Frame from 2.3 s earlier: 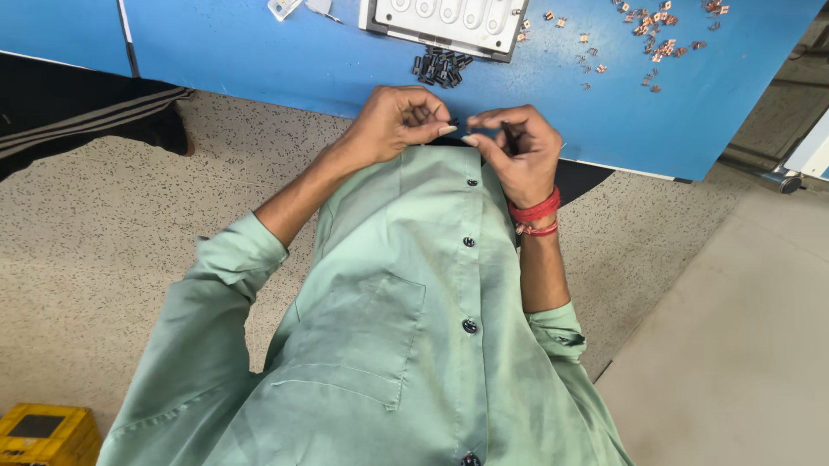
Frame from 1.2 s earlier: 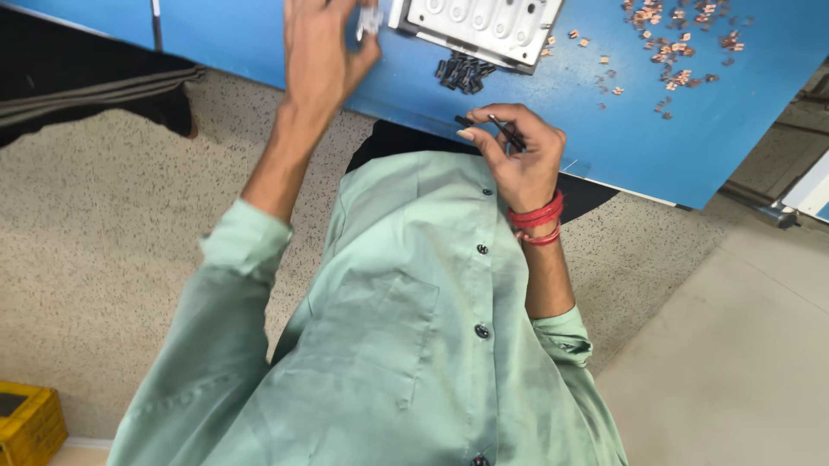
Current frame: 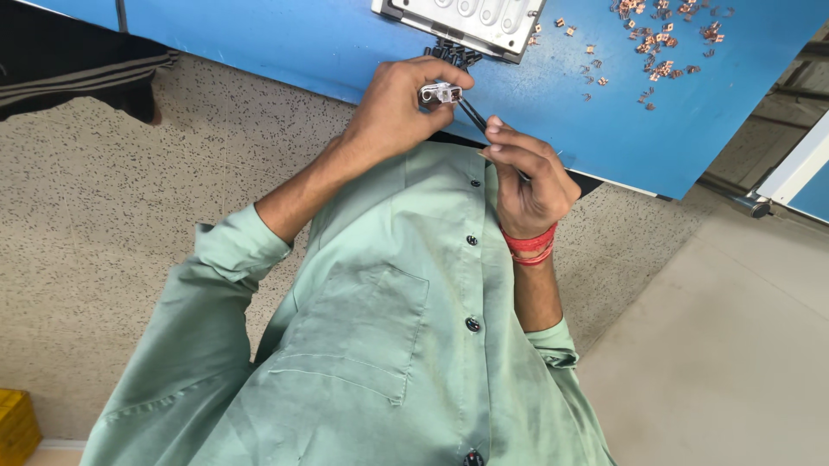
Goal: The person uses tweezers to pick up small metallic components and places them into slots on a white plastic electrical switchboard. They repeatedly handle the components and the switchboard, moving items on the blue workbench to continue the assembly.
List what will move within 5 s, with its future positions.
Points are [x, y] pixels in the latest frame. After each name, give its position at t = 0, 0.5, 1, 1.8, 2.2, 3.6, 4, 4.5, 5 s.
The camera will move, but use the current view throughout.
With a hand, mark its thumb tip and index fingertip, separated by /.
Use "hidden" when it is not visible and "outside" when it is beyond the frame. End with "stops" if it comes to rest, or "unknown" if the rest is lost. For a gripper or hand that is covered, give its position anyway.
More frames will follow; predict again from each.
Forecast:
black tweezers: [475, 116] [488, 89] [540, 123] [556, 71] [550, 66] [496, 116] [516, 114] [513, 111] [495, 129]
white plastic switch housing: [440, 93] [424, 17] hidden hidden hidden hidden hidden hidden hidden
white plastic switch housing: outside outside outside outside outside hidden [407, 45] [466, 96] [450, 94]
small black plastic plunger: hidden hidden hidden [429, 83] [462, 83] [458, 104] [480, 95] hidden hidden
left hand: [446, 108]/[466, 82] [422, 35]/[425, 14] unknown
right hand: [490, 139]/[499, 147] [497, 111]/[503, 106] [536, 114]/[535, 103] [534, 65]/[541, 68] [528, 56]/[539, 58] [462, 114]/[476, 91] [485, 105]/[492, 94] [476, 104]/[492, 98] [498, 140]/[508, 135]

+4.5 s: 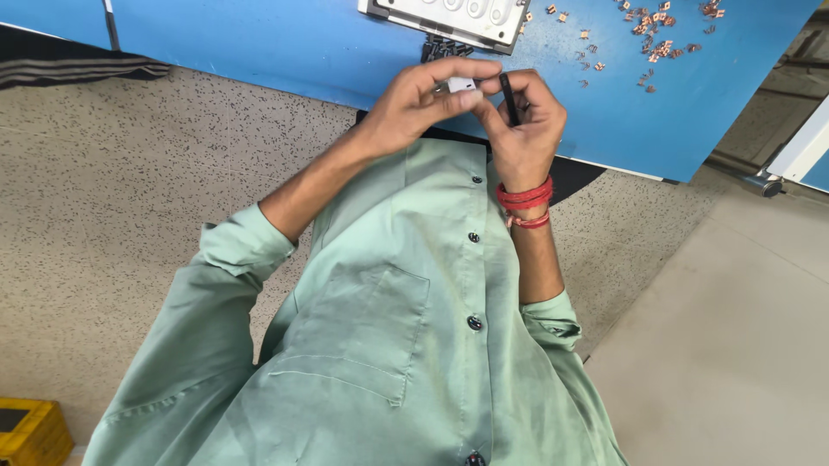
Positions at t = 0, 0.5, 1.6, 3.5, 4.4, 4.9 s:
black tweezers: [509, 100] [491, 119] [553, 109] [506, 102] [484, 113] [498, 96]
white plastic switch housing: hidden hidden hidden [372, 12] [452, 87] hidden
small black plastic plunger: [422, 70] [422, 70] [422, 70] [458, 86] hidden hidden
right hand: [471, 95]/[487, 87] [494, 130]/[504, 125] [539, 99]/[536, 92] [463, 100]/[485, 76] [489, 138]/[499, 137] [502, 115]/[513, 111]

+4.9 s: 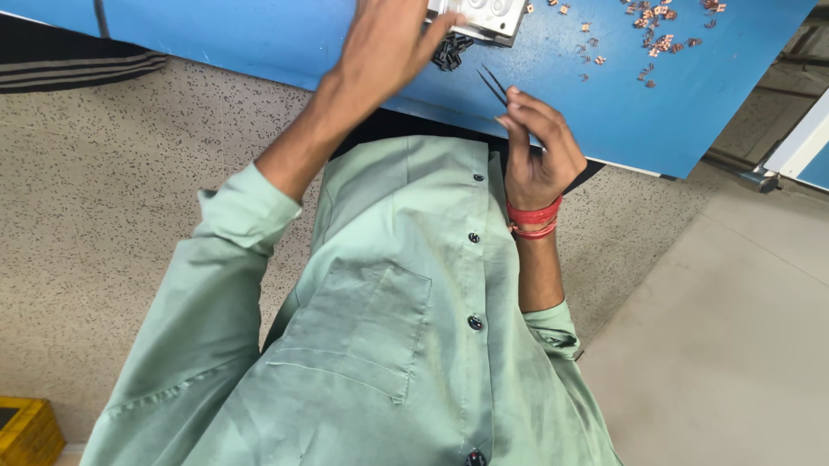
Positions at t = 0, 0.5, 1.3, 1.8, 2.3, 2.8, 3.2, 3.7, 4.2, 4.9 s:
black tweezers: [499, 91] [545, 113] [543, 75] [498, 104] [496, 115] [522, 91] [557, 40] [527, 113] [490, 132] [483, 144]
small black plastic plunger: hidden hidden [413, 69] [467, 89] [480, 78] [493, 67] stops
right hand: [503, 110]/[514, 106] [532, 100]/[535, 91] [518, 66]/[529, 66] [463, 103]/[481, 86] [446, 127]/[473, 108] [481, 89]/[520, 64] [533, 25]/[552, 17] [493, 95]/[510, 103] [457, 121]/[473, 114] [445, 138]/[469, 115]

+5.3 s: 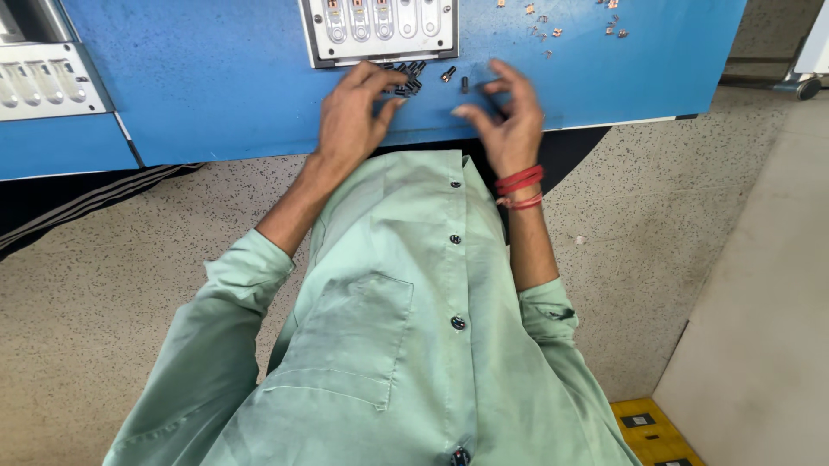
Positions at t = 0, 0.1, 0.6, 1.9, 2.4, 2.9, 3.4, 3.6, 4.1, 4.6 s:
black tweezers: [494, 101] [531, 87] [502, 94] [475, 120] [523, 12] [468, 128] [513, 91] [548, 54] [506, 88] [472, 127]
small black plastic plunger: hidden hidden [380, 94] hidden [472, 77] stops
small black plastic plunger: hidden hidden hidden hidden [405, 87] [447, 86] [490, 86] [491, 74] stops
left hand: [403, 104]/[405, 79] [394, 106]/[394, 79] [386, 103]/[386, 78] [429, 121]/[423, 103] [405, 97]/[394, 83] [423, 110]/[430, 106] [403, 87]/[403, 64] [385, 97]/[397, 71] [382, 92]/[380, 82] [383, 91]/[378, 78]
right hand: [459, 108]/[494, 68] [501, 79]/[532, 58] [478, 87]/[484, 74] [443, 122]/[459, 100] [507, 11]/outside [440, 121]/[437, 103] [473, 96]/[495, 77] [517, 43]/[537, 33] [476, 78]/[486, 71] [441, 126]/[447, 112]

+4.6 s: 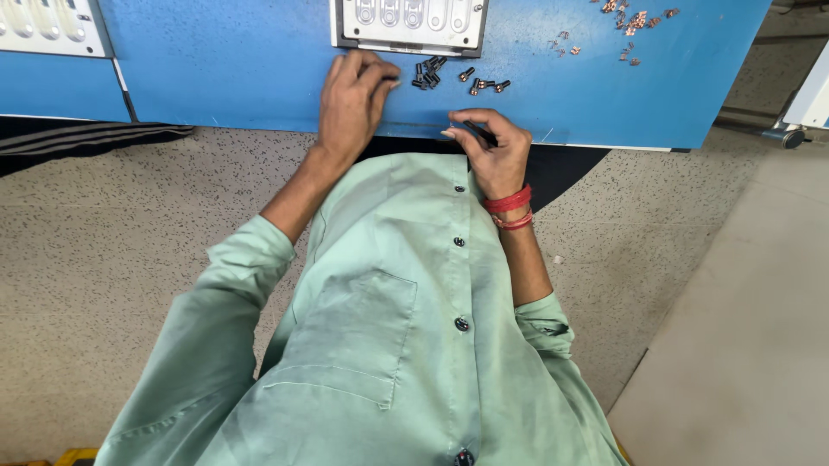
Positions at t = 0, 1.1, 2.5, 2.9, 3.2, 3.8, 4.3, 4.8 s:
black tweezers: [481, 133] [509, 92] [476, 150] [547, 102] [573, 64] [482, 142] [519, 121] [572, 108]
small black plastic plunger: [392, 78] [494, 70] [494, 70] [494, 70] [494, 70] [494, 70] [494, 70] hidden
left hand: [395, 84]/[393, 71] [422, 103]/[421, 79] [448, 133]/[447, 116] [419, 85]/[426, 68] [424, 93]/[418, 75] [443, 138]/[453, 123] [439, 124]/[439, 112] [344, 137]/[344, 139]
right hand: [450, 128]/[458, 115] [473, 90]/[495, 67] [445, 154]/[453, 124] [527, 84]/[541, 78] [551, 57]/[561, 55] [444, 151]/[451, 135] [484, 118]/[518, 96] [557, 96]/[577, 89]

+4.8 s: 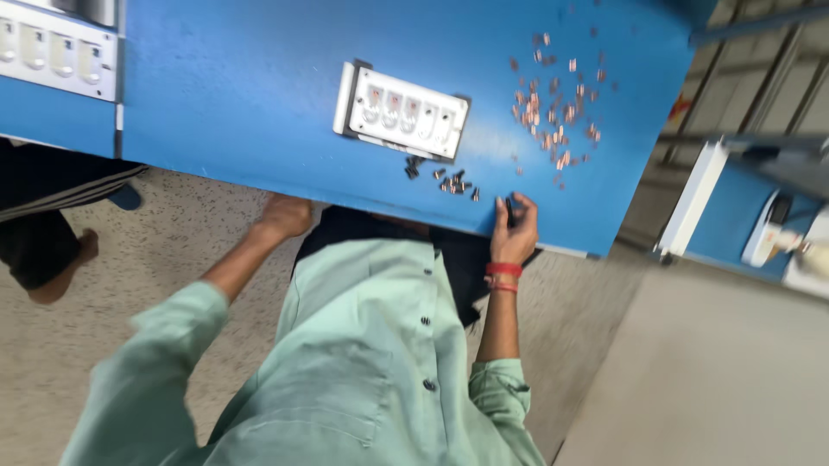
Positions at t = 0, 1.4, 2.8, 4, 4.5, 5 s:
black tweezers: [510, 212] [509, 206] [510, 208] [506, 209] [486, 204] [519, 202]
handful of white switch housings: hidden hidden hidden [204, 231] [295, 90] [299, 98]
left hand: [310, 204]/[310, 206] [320, 171]/[318, 154] [327, 155]/[314, 131] [228, 225]/[211, 224] [315, 108]/[316, 101] [322, 94]/[318, 85]
right hand: [499, 201]/[514, 199] [504, 197]/[512, 193] [505, 200]/[516, 195] [500, 202]/[510, 195] [470, 198]/[481, 191] [517, 194]/[520, 185]

